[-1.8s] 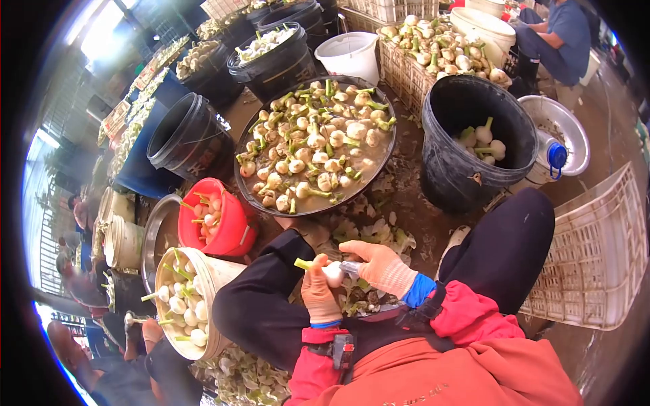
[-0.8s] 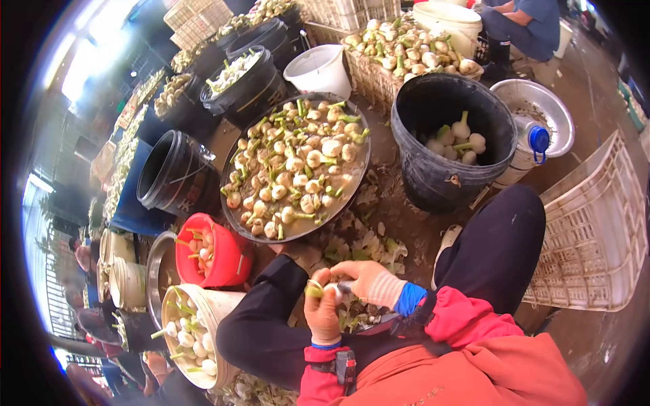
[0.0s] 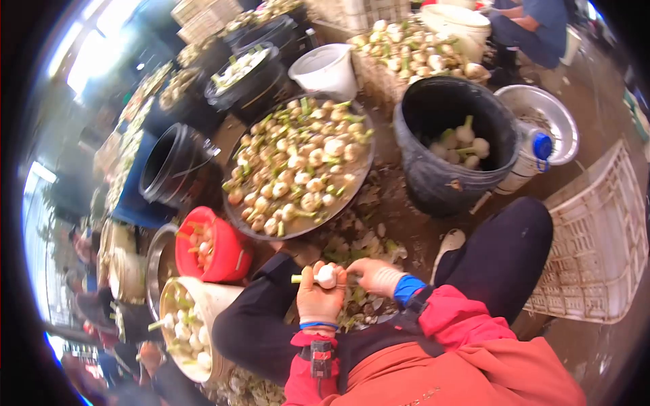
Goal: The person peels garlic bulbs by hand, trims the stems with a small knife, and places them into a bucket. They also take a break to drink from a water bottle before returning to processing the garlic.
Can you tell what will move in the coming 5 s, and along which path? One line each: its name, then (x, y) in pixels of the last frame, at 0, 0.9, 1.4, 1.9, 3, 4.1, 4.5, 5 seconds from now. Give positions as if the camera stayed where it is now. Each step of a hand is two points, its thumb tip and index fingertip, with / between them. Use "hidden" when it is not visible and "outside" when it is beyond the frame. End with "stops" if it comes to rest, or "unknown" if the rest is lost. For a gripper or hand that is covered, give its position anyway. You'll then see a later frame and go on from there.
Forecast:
small knife: hidden hidden hidden hidden hidden (355, 248) (336, 269) (346, 256)
garlic bulb with green stem: (325, 277) (396, 112) hidden hidden hidden hidden hidden hidden
garlic bulb with green stem: hidden hidden hidden hidden (338, 260) (320, 273) (318, 274) (327, 279)
garlic bulb with green stem: hidden hidden hidden hidden hidden (349, 257) (343, 254) (337, 251)
left hand: (304, 270)/(317, 265) (373, 100)/(387, 108) (156, 308)/(158, 309) (312, 240)/(319, 241) (355, 269)/(337, 255) (321, 277)/(316, 259) (326, 281)/(309, 264) (313, 285)/(322, 263)
right hand: (361, 282)/(350, 272) (352, 281)/(344, 276) (345, 254)/(341, 247) (293, 151)/(305, 133) (352, 247)/(348, 231) (346, 246)/(342, 240) (337, 265)/(332, 246) (342, 254)/(334, 240)

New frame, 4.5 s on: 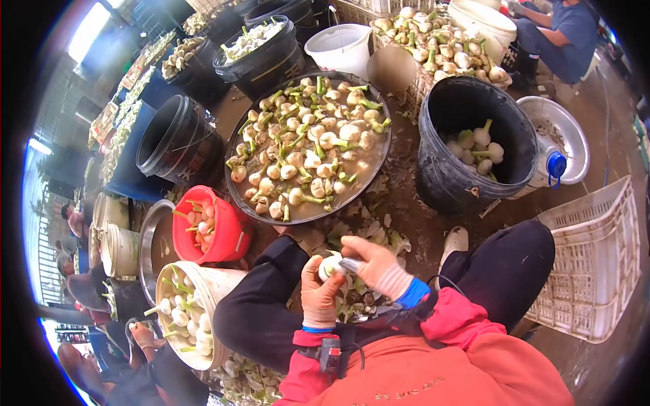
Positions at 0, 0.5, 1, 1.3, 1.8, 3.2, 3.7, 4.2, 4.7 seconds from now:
small knife: (349, 265) (362, 254) (364, 251) (399, 220) (351, 268) (360, 240) (360, 244) (360, 249) (360, 254)
garlic bulb with green stem: (331, 269) (343, 276) (336, 262) (301, 268) (323, 266) hidden hidden hidden hidden
garlic bulb with green stem: (360, 251) (353, 247) (355, 243) (391, 208) hidden (348, 250) (348, 266) (351, 272) (347, 263)
left hand: (340, 277)/(321, 258) (330, 283)/(337, 259) (322, 269)/(320, 260) (283, 271)/(296, 261) (295, 272)/(304, 263) (343, 243)/(343, 234) (345, 272)/(346, 250) (347, 275)/(346, 255) (364, 274)/(324, 246)
right hand: (351, 260)/(346, 241) (359, 251)/(351, 236) (361, 248)/(355, 230) (390, 223)/(387, 211) (346, 269)/(346, 268) (363, 244)/(356, 223) (365, 255)/(355, 245) (357, 260)/(351, 245) (354, 252)/(349, 243)

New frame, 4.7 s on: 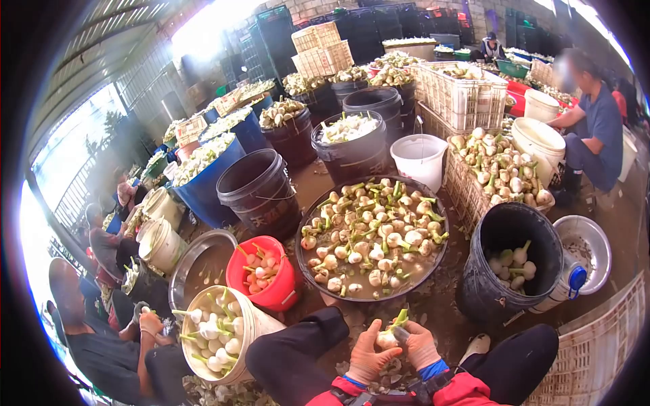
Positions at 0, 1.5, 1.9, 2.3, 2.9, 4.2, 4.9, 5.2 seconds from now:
garlic bulb with green stem: (387, 339) (377, 340) (389, 339) (382, 335) (384, 334) (381, 344) (387, 352) (377, 350)
left hand: (398, 351)/(372, 322) (357, 328)/(385, 335) (399, 347)/(376, 321) (381, 337)/(376, 322) (372, 327)/(384, 329) (374, 343)/(383, 331) (385, 364)/(389, 337) (381, 362)/(375, 332)
right hand: (396, 331)/(394, 324) (393, 333)/(389, 319) (394, 332)/(395, 317) (395, 330)/(395, 315) (399, 328)/(399, 313) (390, 336)/(387, 325) (406, 327)/(405, 319) (394, 344)/(388, 330)

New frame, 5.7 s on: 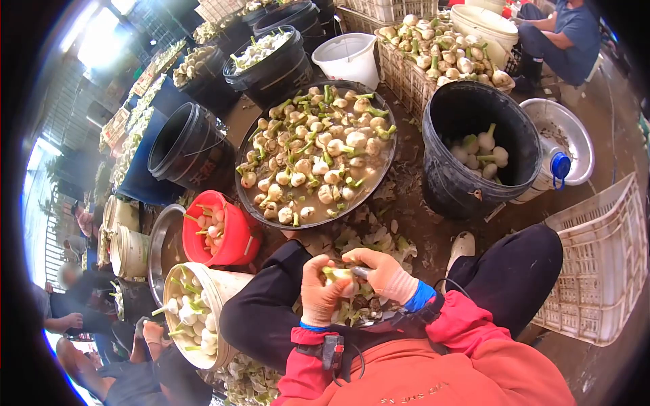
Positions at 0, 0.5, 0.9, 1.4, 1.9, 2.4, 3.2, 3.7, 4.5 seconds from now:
small knife: (360, 272) (392, 236) (359, 265) (375, 252) (380, 246) (375, 250) (369, 257) (362, 243) (364, 272)
garlic bulb with green stem: (343, 281) (332, 275) (348, 271) (340, 273) (338, 278) hidden hidden hidden hidden
left hand: (347, 280)/(329, 258) (312, 278)/(319, 266) (330, 275)/(331, 262) (333, 278)/(331, 260) (324, 285)/(316, 262) (181, 313)/(187, 280) (313, 210)/(309, 206) (338, 250)/(335, 238) (368, 278)/(358, 250)
right hand: (360, 273)/(344, 258) (388, 235)/(383, 219) (357, 263)/(350, 247) (375, 252)/(371, 237) (377, 249)/(373, 239) (376, 268)/(364, 261) (367, 256)/(362, 252) (359, 244)/(355, 236) (363, 264)/(356, 249)

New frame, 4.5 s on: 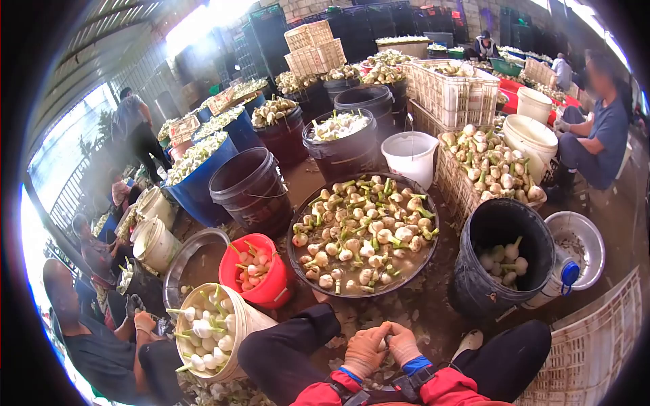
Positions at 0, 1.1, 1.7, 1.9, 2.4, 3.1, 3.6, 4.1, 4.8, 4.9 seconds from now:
small knife: (383, 344) (387, 330) (383, 334) (382, 337) (394, 335) (387, 334) stops
garlic bulb with green stem: hidden (374, 336) (377, 327) (367, 330) (362, 345) (360, 340) (364, 337) (364, 339) (203, 322) hidden
left hand: (387, 348)/(386, 324) (384, 344)/(370, 320) (386, 338)/(373, 318) (373, 327)/(369, 319) (358, 338)/(360, 332) (347, 331)/(354, 329) (357, 333)/(356, 324) (353, 336)/(357, 323) (198, 325)/(220, 298) (225, 299)/(246, 281)

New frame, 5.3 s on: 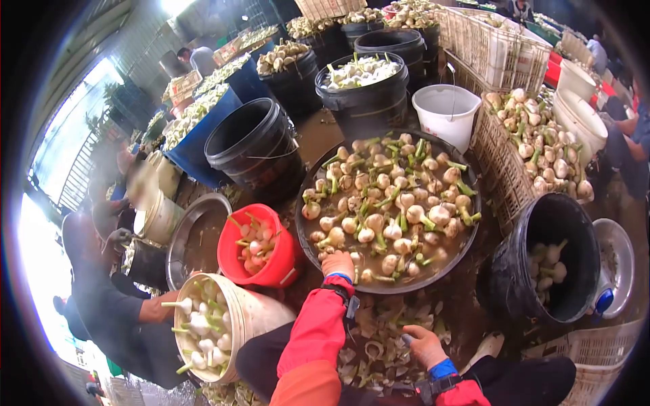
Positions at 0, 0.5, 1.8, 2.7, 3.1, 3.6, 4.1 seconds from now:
small knife: (407, 339) (410, 331) (417, 347) (435, 330) (406, 352) (449, 342) (389, 358)
garlic bulb with green stem: (327, 254) (380, 308) (399, 348) (388, 371) (388, 358) (349, 344) (374, 348)
left hand: (345, 263)/(344, 259) (387, 317)/(381, 297) (384, 341)/(401, 334) (359, 362)/(389, 351) (380, 358)/(379, 335) (332, 334)/(349, 332) (363, 334)/(378, 341)
right hand: (405, 339)/(404, 329) (408, 330)/(410, 316) (414, 344)/(412, 334) (429, 331)/(429, 319) (405, 354)/(401, 338) (436, 343)/(436, 328) (391, 358)/(386, 354)

